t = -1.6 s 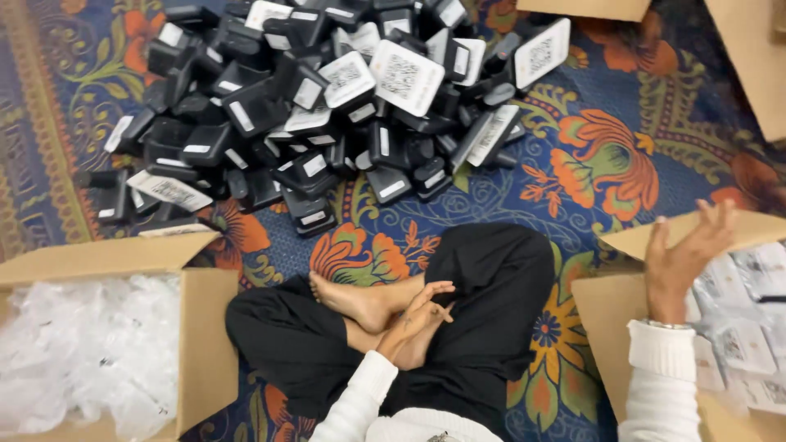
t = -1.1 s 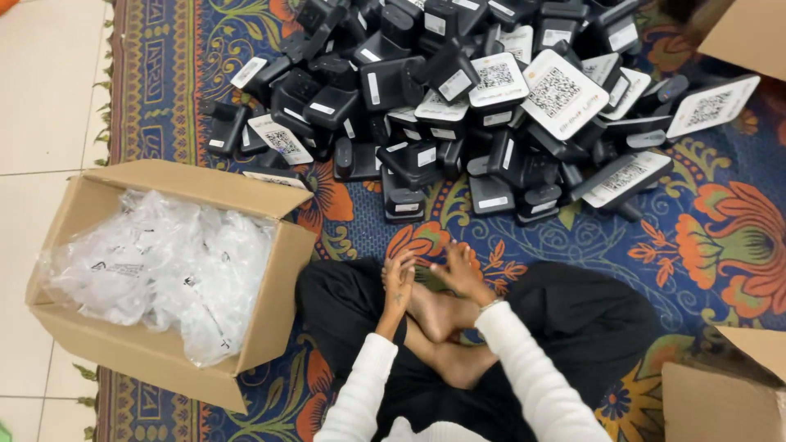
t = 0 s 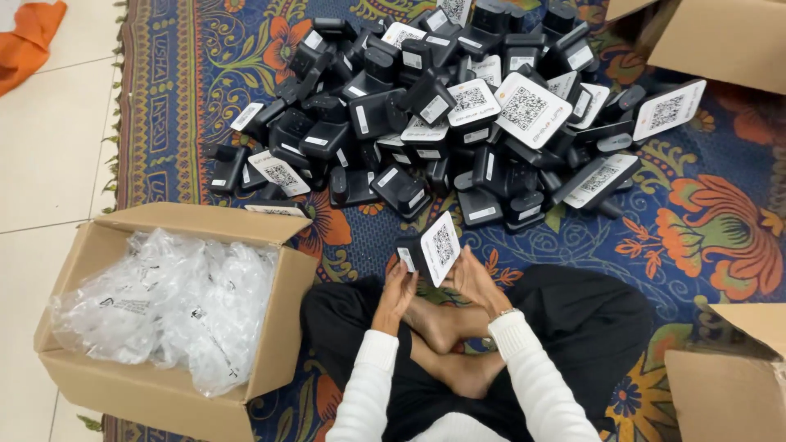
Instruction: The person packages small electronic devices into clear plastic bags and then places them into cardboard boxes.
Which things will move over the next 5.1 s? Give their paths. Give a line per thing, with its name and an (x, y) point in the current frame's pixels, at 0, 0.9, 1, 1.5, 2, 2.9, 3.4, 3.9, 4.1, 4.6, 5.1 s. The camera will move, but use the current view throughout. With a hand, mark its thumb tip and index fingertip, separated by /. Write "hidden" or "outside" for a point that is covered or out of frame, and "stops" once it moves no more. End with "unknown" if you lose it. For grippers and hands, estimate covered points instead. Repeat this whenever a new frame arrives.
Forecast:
black device with white QR code face: (432, 250) (452, 249) stops
clear plastic bag: hidden hidden hidden (218, 274) (362, 278) (384, 310) (389, 307) (385, 309) (396, 304) (407, 278) (406, 281)
crumpled clear plastic bag: hidden hidden hidden (186, 374) (186, 374) (140, 394) (198, 336) (171, 352) (149, 347) (155, 359) (155, 359)
left hand: (405, 262)/(411, 256) (274, 311)/(269, 295) (251, 309)/(236, 297) (224, 277)/(215, 272) (385, 310)/(383, 304) (193, 323)/(159, 340) (228, 329)/(225, 338) (225, 336)/(214, 345) (205, 337)/(166, 345) (389, 281)/(380, 265) (375, 268)/(371, 258)
right hand: (463, 248)/(446, 243) (398, 312)/(386, 292) (392, 313)/(380, 295) (391, 304)/(382, 290) (382, 276)/(374, 250) (394, 306)/(385, 298) (396, 305)/(390, 295) (397, 306)/(392, 292) (412, 300)/(408, 285) (434, 277)/(428, 254) (464, 272)/(463, 255)

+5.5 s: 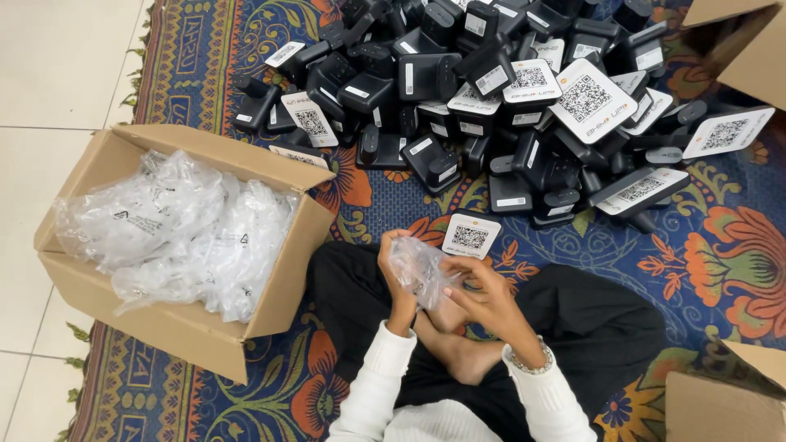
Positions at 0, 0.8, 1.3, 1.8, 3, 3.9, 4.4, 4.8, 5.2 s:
clear plastic bag: (420, 270) (406, 267) (429, 291) (450, 314) (476, 304) (487, 305) (471, 309) (435, 315) (426, 320)
left hand: (414, 241)/(410, 237) (400, 240)/(398, 234) (376, 264)/(379, 259) (402, 284)/(412, 252) (452, 230)/(454, 225) (446, 222)/(447, 222) (434, 229)/(431, 223) (496, 240)/(495, 213) (543, 249)/(529, 238)
right hand: (447, 293)/(450, 257) (447, 301)/(449, 277) (508, 308)/(522, 302) (563, 290)/(593, 283) (559, 248)/(570, 241) (582, 241)/(601, 235) (568, 235)/(598, 213) (543, 248)/(580, 206) (548, 248)/(588, 203)

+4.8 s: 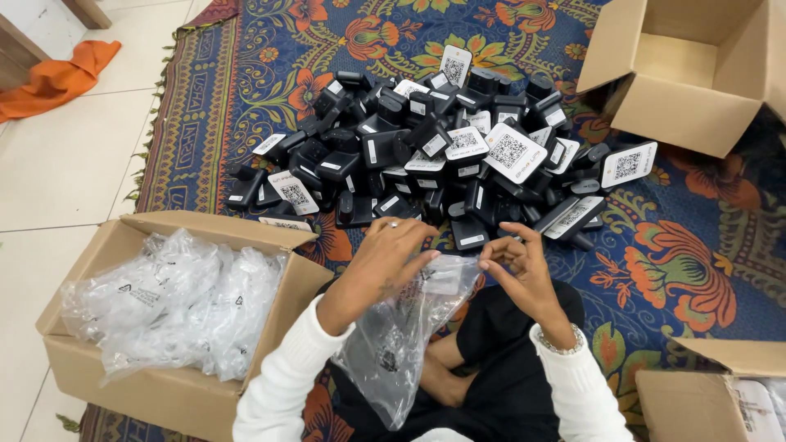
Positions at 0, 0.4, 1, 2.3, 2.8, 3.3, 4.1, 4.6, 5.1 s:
clear plastic bag: (399, 331) (391, 337) (416, 251) (431, 239) (453, 247) (476, 275) (471, 300) (472, 297) (510, 315)
left hand: (437, 255)/(434, 233) (477, 258)/(466, 252) (426, 152)/(432, 154) (368, 190)/(372, 196) (368, 201)/(367, 207) (409, 237)/(406, 239) (428, 262)/(423, 263) (423, 261)/(419, 263) (446, 267)/(444, 267)
right hand: (485, 264)/(505, 224) (485, 260)/(505, 219) (432, 365)/(458, 314) (484, 259)/(514, 231) (545, 235)/(543, 226) (554, 243)/(555, 246) (505, 330)/(526, 321) (503, 319)/(510, 318) (582, 369)/(576, 369)

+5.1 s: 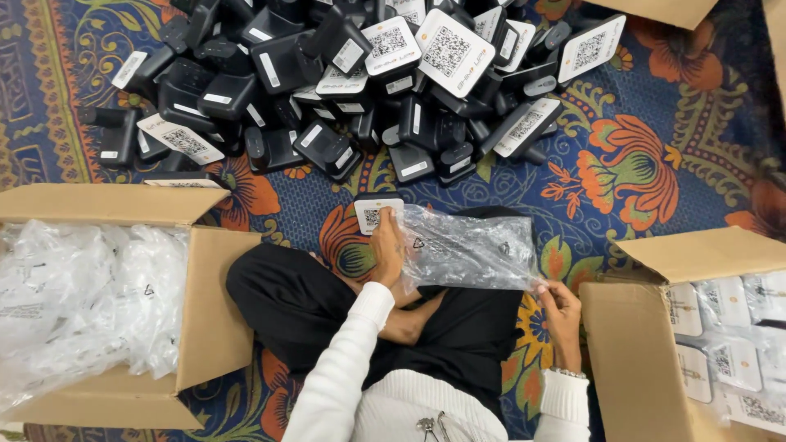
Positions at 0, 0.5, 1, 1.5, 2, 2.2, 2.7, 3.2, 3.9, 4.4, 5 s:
clear plastic bag: (467, 249) (458, 263) (461, 317) (410, 276) (370, 266) (373, 275) (359, 254) (378, 278) (387, 260) (382, 259) (380, 276)
left hand: (393, 212)/(392, 210) (391, 288)/(387, 283) (356, 329)/(405, 333) (363, 313)/(363, 291) (317, 318)/(281, 293) (321, 315)/(295, 295) (267, 304)/(267, 301) (276, 293)/(267, 275) (294, 276)/(297, 269) (286, 257)/(284, 247) (297, 248)/(294, 242)
right hand: (540, 286)/(535, 287) (538, 282)/(532, 279) (529, 280)/(523, 276) (490, 230)/(489, 231) (445, 208)/(448, 210) (440, 207)/(444, 209) (447, 216)/(446, 219) (461, 212)/(456, 227) (472, 215)/(464, 227) (475, 229)/(465, 237) (471, 242)/(463, 256)

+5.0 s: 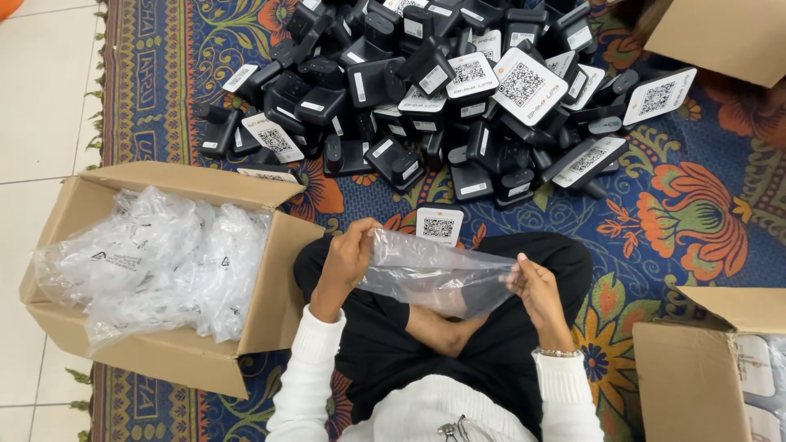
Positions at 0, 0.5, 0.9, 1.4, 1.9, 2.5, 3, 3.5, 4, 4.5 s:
clear plastic bag: (436, 273) (447, 273) (452, 256) (404, 312) (357, 334) (360, 309) (419, 275) (438, 273) (418, 251) (402, 246)
left hand: (372, 229)/(370, 223) (387, 231)/(389, 223) (381, 227)/(381, 218) (334, 291)/(340, 288) (305, 314)/(315, 316) (310, 273)/(327, 273) (318, 268)/(340, 271) (384, 257)/(387, 249) (465, 282)/(459, 256) (467, 290)/(448, 254)
right hand: (524, 258)/(514, 270) (539, 250)/(531, 268) (549, 247)/(536, 263) (507, 292)/(476, 305) (385, 321)/(354, 318) (368, 369)/(365, 338) (413, 330)/(452, 247) (460, 325)/(459, 266) (447, 299)/(450, 259) (448, 272)/(441, 251)

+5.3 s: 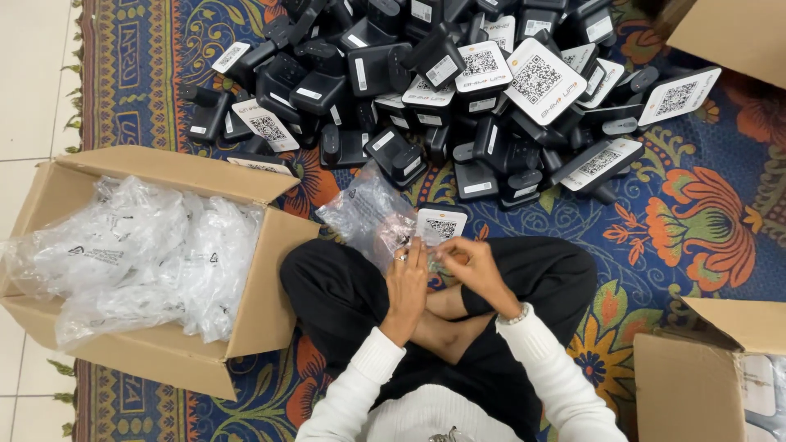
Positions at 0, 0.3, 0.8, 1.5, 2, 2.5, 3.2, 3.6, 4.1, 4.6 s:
black device with white QR code face: (440, 227) (438, 228) (460, 234) (494, 277) (497, 247) (491, 251) (454, 264) (460, 254) (441, 259) (447, 246)
clear plastic bag: (372, 219) (354, 225) (347, 230) (404, 233) (403, 227) (401, 227) (402, 230) (408, 225) (455, 267) (455, 259)
left hand: (422, 263)/(422, 242) (423, 263)/(422, 246) (414, 256)/(409, 253) (448, 248)/(459, 217) (455, 261)/(465, 219) (450, 266)/(451, 218) (473, 274)/(472, 236) (482, 300)/(498, 259) (508, 343)/(532, 308) (497, 320)/(520, 299)
right hand: (439, 262)/(435, 253) (437, 222)/(433, 196) (468, 229)/(476, 209) (522, 246)/(504, 241) (526, 241)/(512, 233) (520, 253)/(514, 243) (482, 269)/(491, 255) (490, 272)/(478, 260) (478, 302)/(468, 287) (469, 279)/(472, 262)

